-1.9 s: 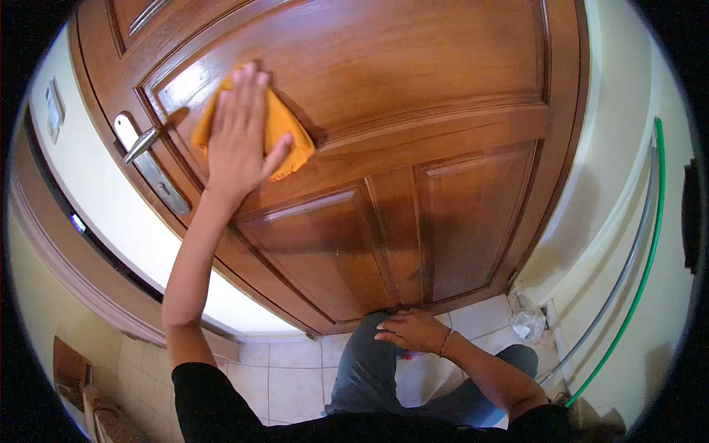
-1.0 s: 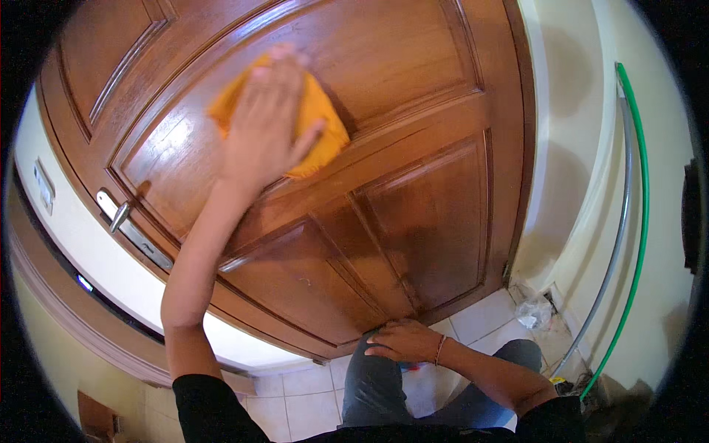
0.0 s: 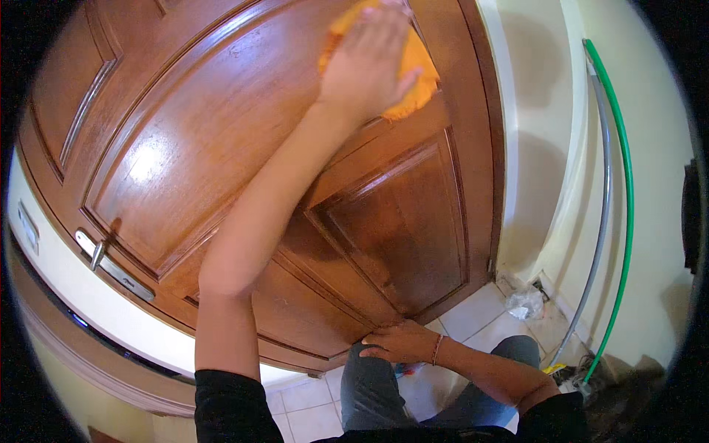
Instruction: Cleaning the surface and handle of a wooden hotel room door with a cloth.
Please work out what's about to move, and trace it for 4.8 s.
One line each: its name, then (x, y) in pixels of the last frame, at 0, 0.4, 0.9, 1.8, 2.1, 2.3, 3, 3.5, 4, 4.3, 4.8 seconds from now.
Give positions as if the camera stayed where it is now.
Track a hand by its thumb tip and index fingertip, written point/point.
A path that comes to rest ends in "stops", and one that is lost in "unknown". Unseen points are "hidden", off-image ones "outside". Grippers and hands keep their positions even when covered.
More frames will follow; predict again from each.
orange cleaning cloth: (381, 60) (386, 56) (312, 58) (216, 169) (159, 198) (148, 212) (151, 221) (141, 209) (212, 175) (235, 141) (302, 86)
left hand: (412, 58)/outside (433, 63)/(418, 1) (354, 43)/outside (252, 167)/(222, 111) (185, 179)/(140, 145) (172, 200)/(134, 164) (170, 208)/(134, 176) (149, 185)/(106, 175) (237, 164)/(201, 116) (261, 122)/(218, 75) (345, 89)/(318, 29)
right hand: (365, 355)/(367, 343) (371, 356)/(370, 340) (360, 349)/(367, 341) (351, 360)/(359, 349) (346, 362)/(356, 351) (345, 366)/(351, 353) (345, 373)/(351, 358) (337, 380)/(345, 363) (343, 378)/(350, 360) (344, 376)/(353, 360) (352, 376)/(362, 359)

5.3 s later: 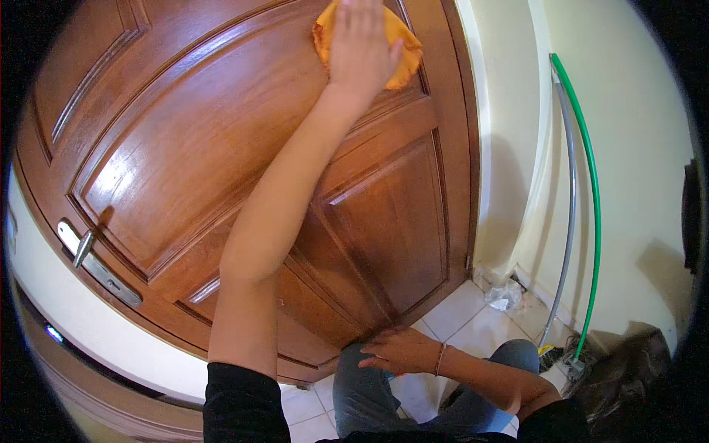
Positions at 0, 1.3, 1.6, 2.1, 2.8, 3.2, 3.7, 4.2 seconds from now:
orange cleaning cloth: (368, 44) (267, 88) (260, 91) (258, 98) (194, 136) (129, 197) (144, 230) (114, 314)
left hand: (397, 39)/outside (311, 82)/(283, 26) (302, 82)/(271, 29) (298, 88)/(272, 32) (225, 124)/(187, 72) (146, 178)/(103, 152) (151, 216)/(111, 198) (111, 301)/(101, 288)
right hand: (364, 368)/(368, 351) (358, 367)/(362, 355) (359, 367)/(361, 354) (359, 363)/(363, 350) (352, 368)/(357, 356) stops

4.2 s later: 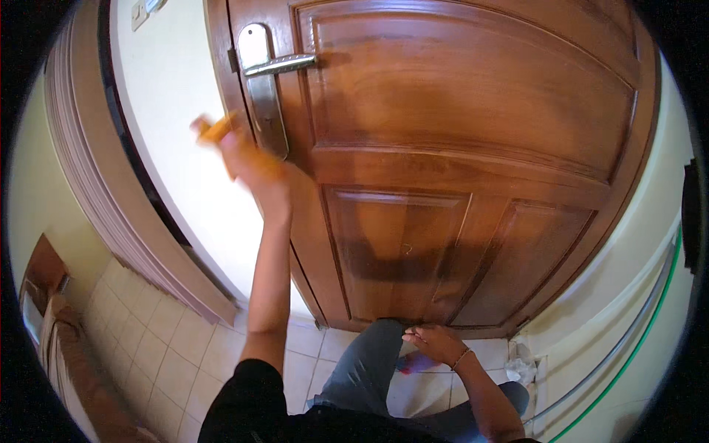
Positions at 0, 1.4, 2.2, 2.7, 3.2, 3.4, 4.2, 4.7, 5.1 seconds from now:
orange cleaning cloth: (238, 151) (293, 153) (288, 141) (262, 166) (279, 146) (274, 134) (281, 153) (282, 161) (274, 115)
left hand: (251, 136)/(240, 119) (302, 145)/(274, 117) (293, 125)/(257, 103) (251, 159)/(236, 156) (288, 139)/(268, 123) (286, 125)/(263, 110) (285, 148)/(246, 135) (283, 155)/(248, 140) (274, 110)/(241, 93)

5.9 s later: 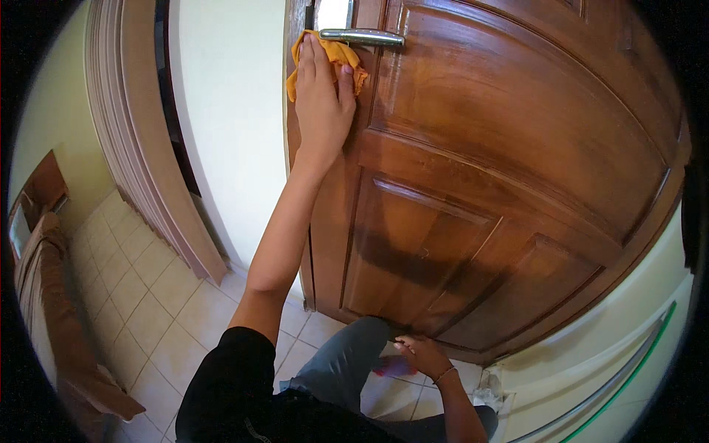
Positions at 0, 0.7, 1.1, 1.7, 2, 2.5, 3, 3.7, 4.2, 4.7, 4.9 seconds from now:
orange cleaning cloth: (328, 64) (343, 74) (326, 122) (321, 70) (302, 93) (305, 100) (304, 83) (309, 24) (313, 34) (308, 65) (334, 74)
left hand: (346, 68)/(317, 38) (353, 84)/(346, 51) (331, 138)/(341, 112) (335, 82)/(319, 48) (317, 101)/(301, 71) (316, 110)/(308, 77) (315, 89)/(310, 58) (303, 32)/(282, 3) (312, 41)/(285, 12) (303, 67)/(283, 40) (325, 75)/(311, 40)

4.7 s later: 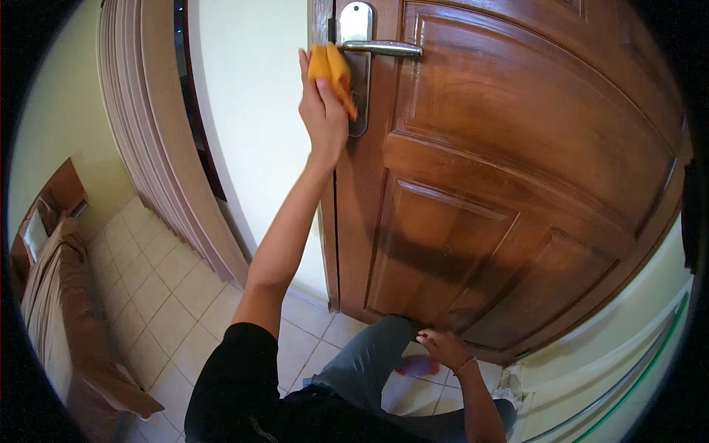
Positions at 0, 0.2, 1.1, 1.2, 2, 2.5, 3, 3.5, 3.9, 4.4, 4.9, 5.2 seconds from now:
orange cleaning cloth: (331, 75) (356, 83) (356, 76) (345, 86) (373, 62) (397, 68) (396, 55) (391, 59) (385, 64) (388, 77) (394, 55) (424, 288)
left hand: (327, 77)/(305, 52) (348, 84)/(333, 51) (333, 59)/(334, 42) (312, 65)/(325, 43) (372, 32)/(374, 40) (435, 42)/(407, 51) (435, 39)/(409, 45) (412, 29)/(390, 55) (400, 48)/(386, 74) (434, 74)/(413, 83) (387, 24)/(414, 62) (383, 223)/(432, 249)
right hand: (420, 339)/(422, 335) (420, 339)/(422, 336) (419, 339)/(421, 335) (419, 340)/(421, 336) (423, 338)/(425, 333) (417, 338)/(419, 334) (421, 339)/(423, 334) (432, 345)/(433, 337) (422, 358)/(419, 359) (393, 435)/(381, 434) (487, 400)/(469, 399) (521, 317)/(498, 277)

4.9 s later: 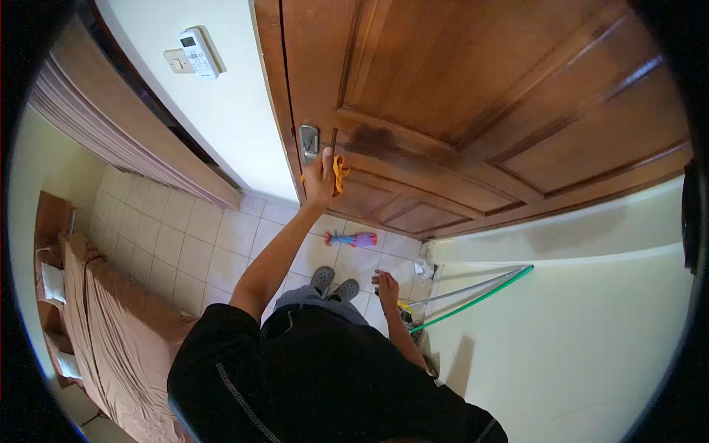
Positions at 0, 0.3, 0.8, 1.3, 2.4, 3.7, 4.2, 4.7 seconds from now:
orange cleaning cloth: (333, 174) (345, 249) (344, 261) (312, 291) (354, 315) (357, 328) (359, 332) (367, 322)
pink and blue spray bottle: (353, 239) (353, 239) (353, 239) (353, 239) (274, 270) (223, 334) (239, 321) (245, 319)
left hand: (330, 149)/(343, 165) (333, 228)/(349, 232) (331, 240)/(339, 244) (309, 262)/(305, 261) (282, 255)/(289, 239) (261, 300)/(260, 303) (266, 306)/(275, 304) (277, 298)/(269, 288)
right hand: (381, 272)/(376, 270) (365, 262)/(367, 244) (356, 266)/(354, 263) (314, 298)/(315, 295) (360, 315)/(358, 311) (361, 327)/(363, 321) (359, 332)/(360, 330) (369, 323)/(370, 321)

